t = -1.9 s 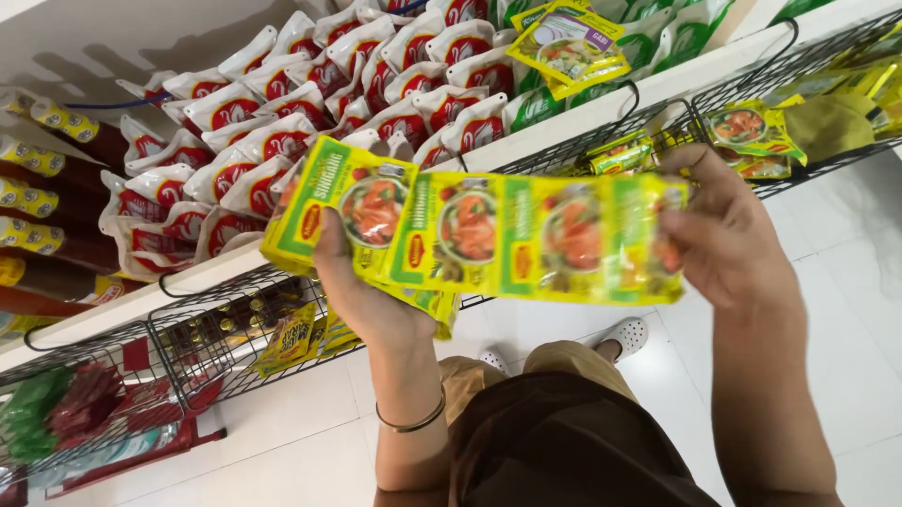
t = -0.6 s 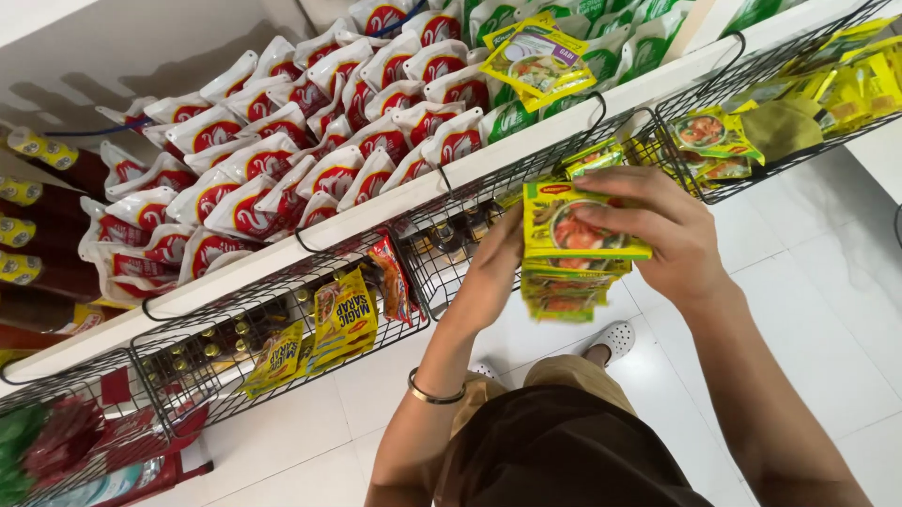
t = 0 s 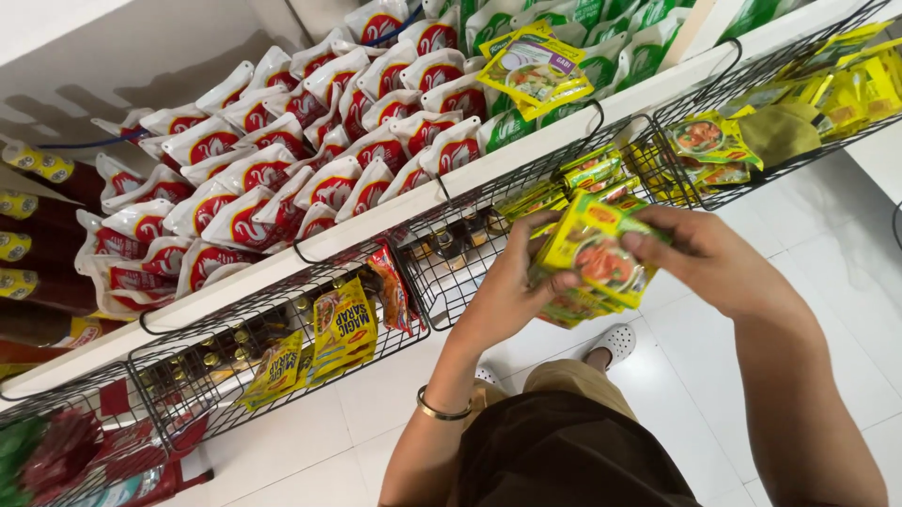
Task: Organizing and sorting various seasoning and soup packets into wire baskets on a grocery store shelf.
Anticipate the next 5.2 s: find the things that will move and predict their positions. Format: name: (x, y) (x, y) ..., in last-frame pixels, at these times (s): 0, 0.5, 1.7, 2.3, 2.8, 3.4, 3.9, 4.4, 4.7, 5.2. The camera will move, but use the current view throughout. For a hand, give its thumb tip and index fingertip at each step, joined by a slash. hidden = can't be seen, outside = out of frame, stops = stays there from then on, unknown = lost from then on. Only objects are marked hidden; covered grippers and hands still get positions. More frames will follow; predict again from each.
strip of yellow-green Maggi sinigang sachets: (592, 262) (593, 292) (596, 284) (599, 276) (612, 275) (634, 278) (627, 285) (631, 289) (602, 298) (551, 318)
left hand: (577, 276)/(553, 219) (572, 276)/(573, 243) (553, 271)/(572, 237) (541, 296)/(581, 257) (562, 285)/(542, 258) (590, 330)/(556, 269) (561, 293)/(505, 237) (605, 342)/(599, 285) (605, 381)/(582, 293) (560, 345)/(491, 262)
right hand: (637, 243)/(621, 237) (624, 255)/(601, 255) (607, 304)/(610, 251) (615, 284)/(609, 245) (670, 266)/(666, 237) (677, 272)/(680, 244) (727, 276)/(702, 258) (673, 291)/(665, 261) (588, 353)/(646, 261) (560, 359)/(560, 277)

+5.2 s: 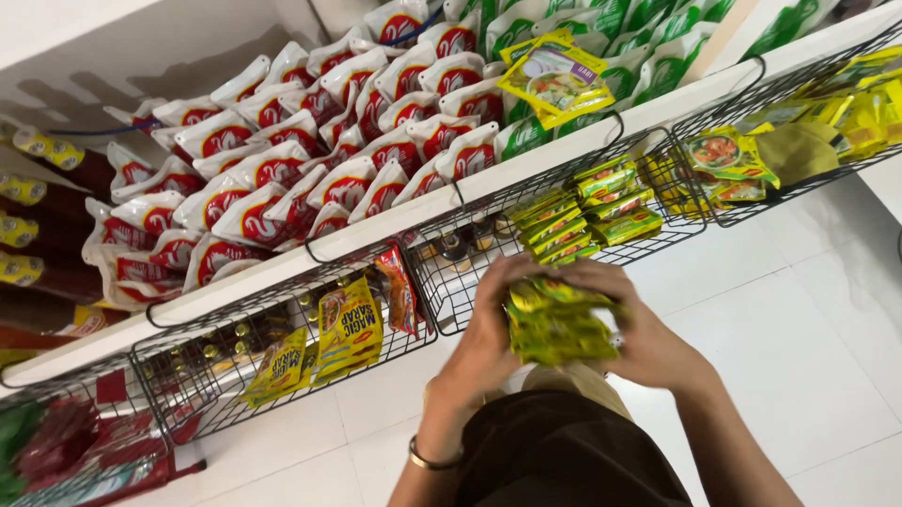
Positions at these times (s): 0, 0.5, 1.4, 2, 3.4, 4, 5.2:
strip of yellow-green Maggi sinigang sachets: (561, 321) (532, 279) (503, 281) (491, 271) (510, 262) (500, 272) (500, 272)
bunch of yellow soup packets with Knorr gabi sachets: (555, 79) (555, 79) (555, 79) (555, 79) (548, 71) (538, 96) (639, 292)
left hand: (569, 349)/(502, 264) (533, 303)/(491, 241) (511, 238)/(497, 261) (496, 293)/(484, 251) (530, 278)/(501, 236) (508, 271)/(477, 213) (620, 293)/(617, 288)
right hand: (568, 363)/(571, 280) (518, 317)/(536, 246) (608, 232)/(604, 206) (637, 238)/(631, 218) (574, 52)/(609, 44) (577, 104)/(589, 66) (747, 194)/(753, 191)

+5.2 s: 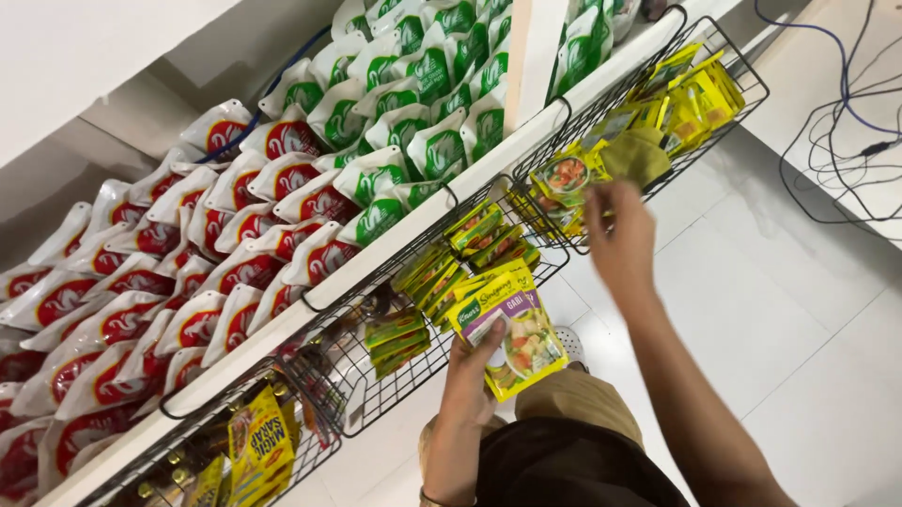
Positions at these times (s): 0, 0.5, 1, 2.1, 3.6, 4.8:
bunch of yellow soup packets with Knorr gabi sachets: (507, 331) (542, 287) (557, 306) (533, 313) (548, 304) (492, 270)
yellow Maggi sinigang packet: (603, 166) (624, 152) (642, 291) (540, 299) hidden hidden
yellow-green Knorr soup packet: hidden hidden hidden (577, 166) (524, 267) (500, 274)
yellow Maggi sinigang packet: (567, 177) (567, 177) (567, 177) (567, 177) (561, 241) hidden
left hand: (497, 331)/(499, 323) (509, 293)/(528, 277) (519, 300)/(553, 283) (544, 321)/(526, 296) (491, 267)/(529, 267) (509, 302)/(458, 261)
right hand: (584, 205)/(588, 200) (658, 158)/(658, 151) (586, 261)/(576, 270) (580, 178)/(591, 164) (574, 199)/(581, 180) (512, 299)/(508, 259)

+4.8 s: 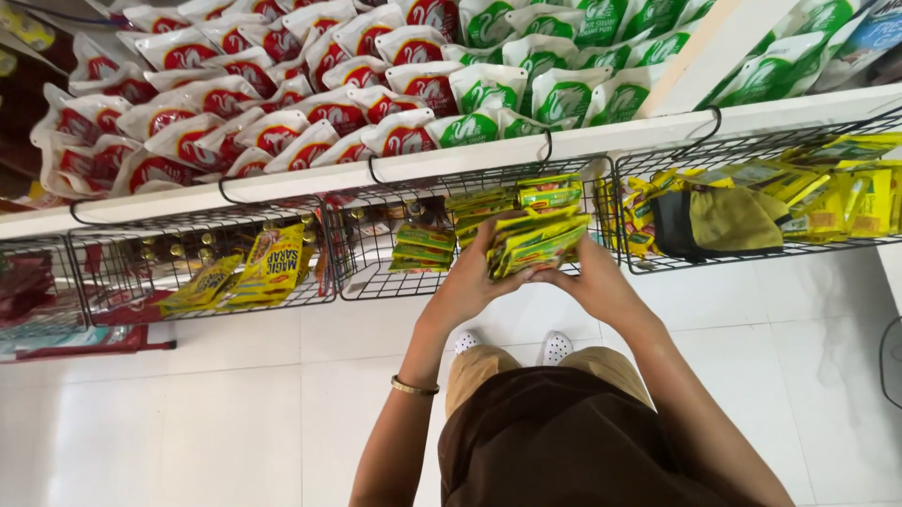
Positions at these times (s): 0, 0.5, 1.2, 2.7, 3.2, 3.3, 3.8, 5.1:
strip of yellow-green Maggi sinigang sachets: (423, 248) (423, 248) (423, 248) (423, 248) (441, 252) (445, 245) (432, 222) (419, 212)
bunch of yellow soup packets with Knorr gabi sachets: (537, 242) (572, 217) (531, 300) (517, 334) (521, 231) (527, 230) (456, 235) (433, 249)
yellow-green Knorr soup packet: (543, 249) (579, 216) hidden hidden hidden hidden hidden hidden
left hand: (536, 277)/(512, 216) (537, 258)/(503, 198) (502, 291)/(509, 243) (485, 270)/(505, 304) (427, 271)/(444, 232) (432, 262)/(445, 225) (421, 231)/(433, 205) (406, 231)/(412, 189)
right hand: (540, 278)/(558, 241) (547, 274)/(574, 224) (577, 384)/(515, 265) (560, 319)/(518, 315) (544, 236)/(542, 211) (548, 233)/(549, 209) (484, 255)/(483, 254) (448, 252)/(421, 235)

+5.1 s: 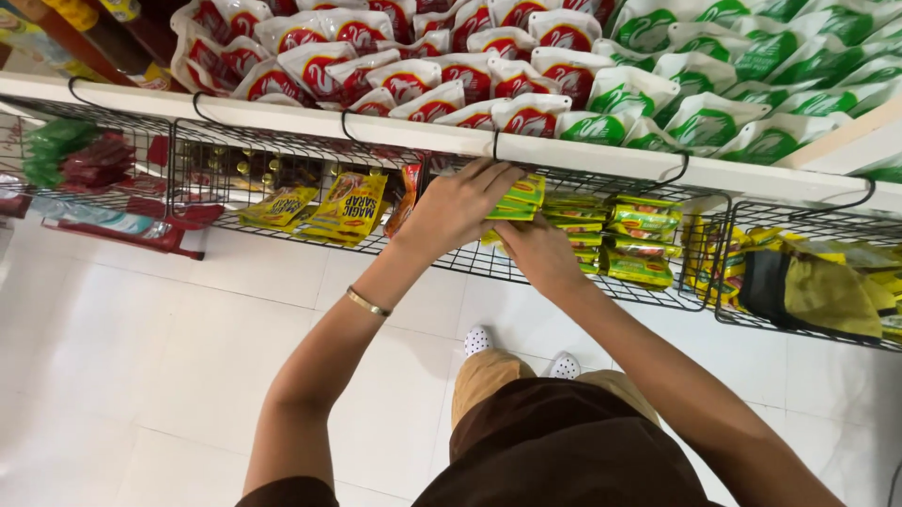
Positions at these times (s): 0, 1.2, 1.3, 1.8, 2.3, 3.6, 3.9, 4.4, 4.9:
strip of yellow-green Maggi sinigang sachets: (514, 196) (491, 200) (491, 199) (491, 207) stops
bunch of yellow soup packets with Knorr gabi sachets: (496, 237) (491, 247) (491, 247) (493, 248) (501, 237) (497, 243) (493, 244) (488, 243) (487, 257)
left hand: (490, 211)/(515, 171) (482, 224)/(464, 211) (479, 224)/(472, 204) (466, 230)/(468, 223) (493, 227)/(480, 198) (486, 259)/(489, 247) (482, 256)/(482, 251) (482, 260)/(484, 241) (479, 270)/(475, 252)
right hand: (509, 243)/(489, 220) (516, 212)/(504, 183) (521, 215)/(508, 185) (532, 274)/(525, 251) (502, 291)/(515, 258) (505, 266)/(504, 256) (505, 263)/(507, 247) (503, 265)/(505, 252) (505, 281)/(508, 263)

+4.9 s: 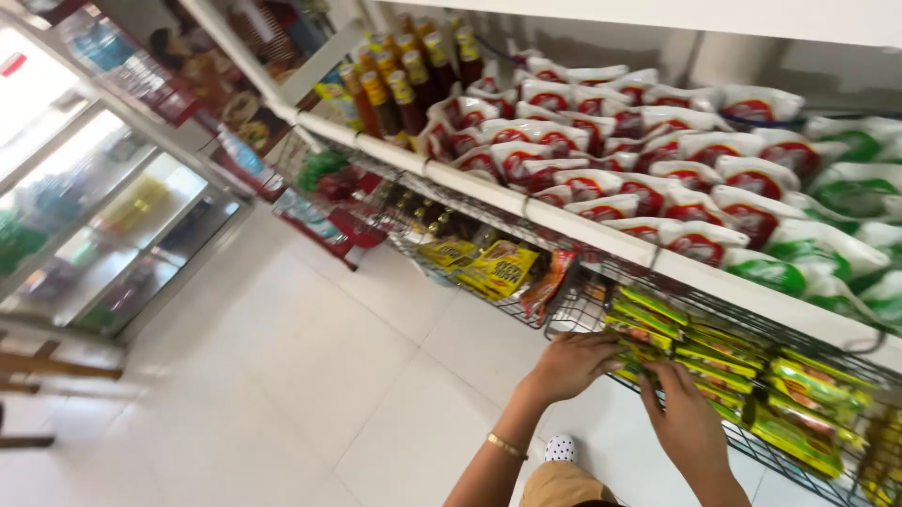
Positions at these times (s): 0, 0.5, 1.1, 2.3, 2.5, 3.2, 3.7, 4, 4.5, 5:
bunch of yellow soup packets with Knorr gabi sachets: (633, 358) (627, 364) (626, 359) (631, 357) (626, 350) (608, 344) (637, 367) stops
left hand: (621, 367)/(620, 348) (616, 368)/(617, 346) (616, 364)/(619, 345) (612, 353)/(621, 340) (587, 327)/(607, 316) (613, 317)/(602, 299) (668, 360)/(674, 330) (820, 475)/(844, 462) outside outside
right hand: (642, 389)/(651, 373) (639, 391)/(645, 373) (636, 386)/(643, 372) (690, 384)/(680, 374) (707, 391)/(697, 375) (626, 354)/(645, 341) (761, 439)/(766, 409) outside outside outside

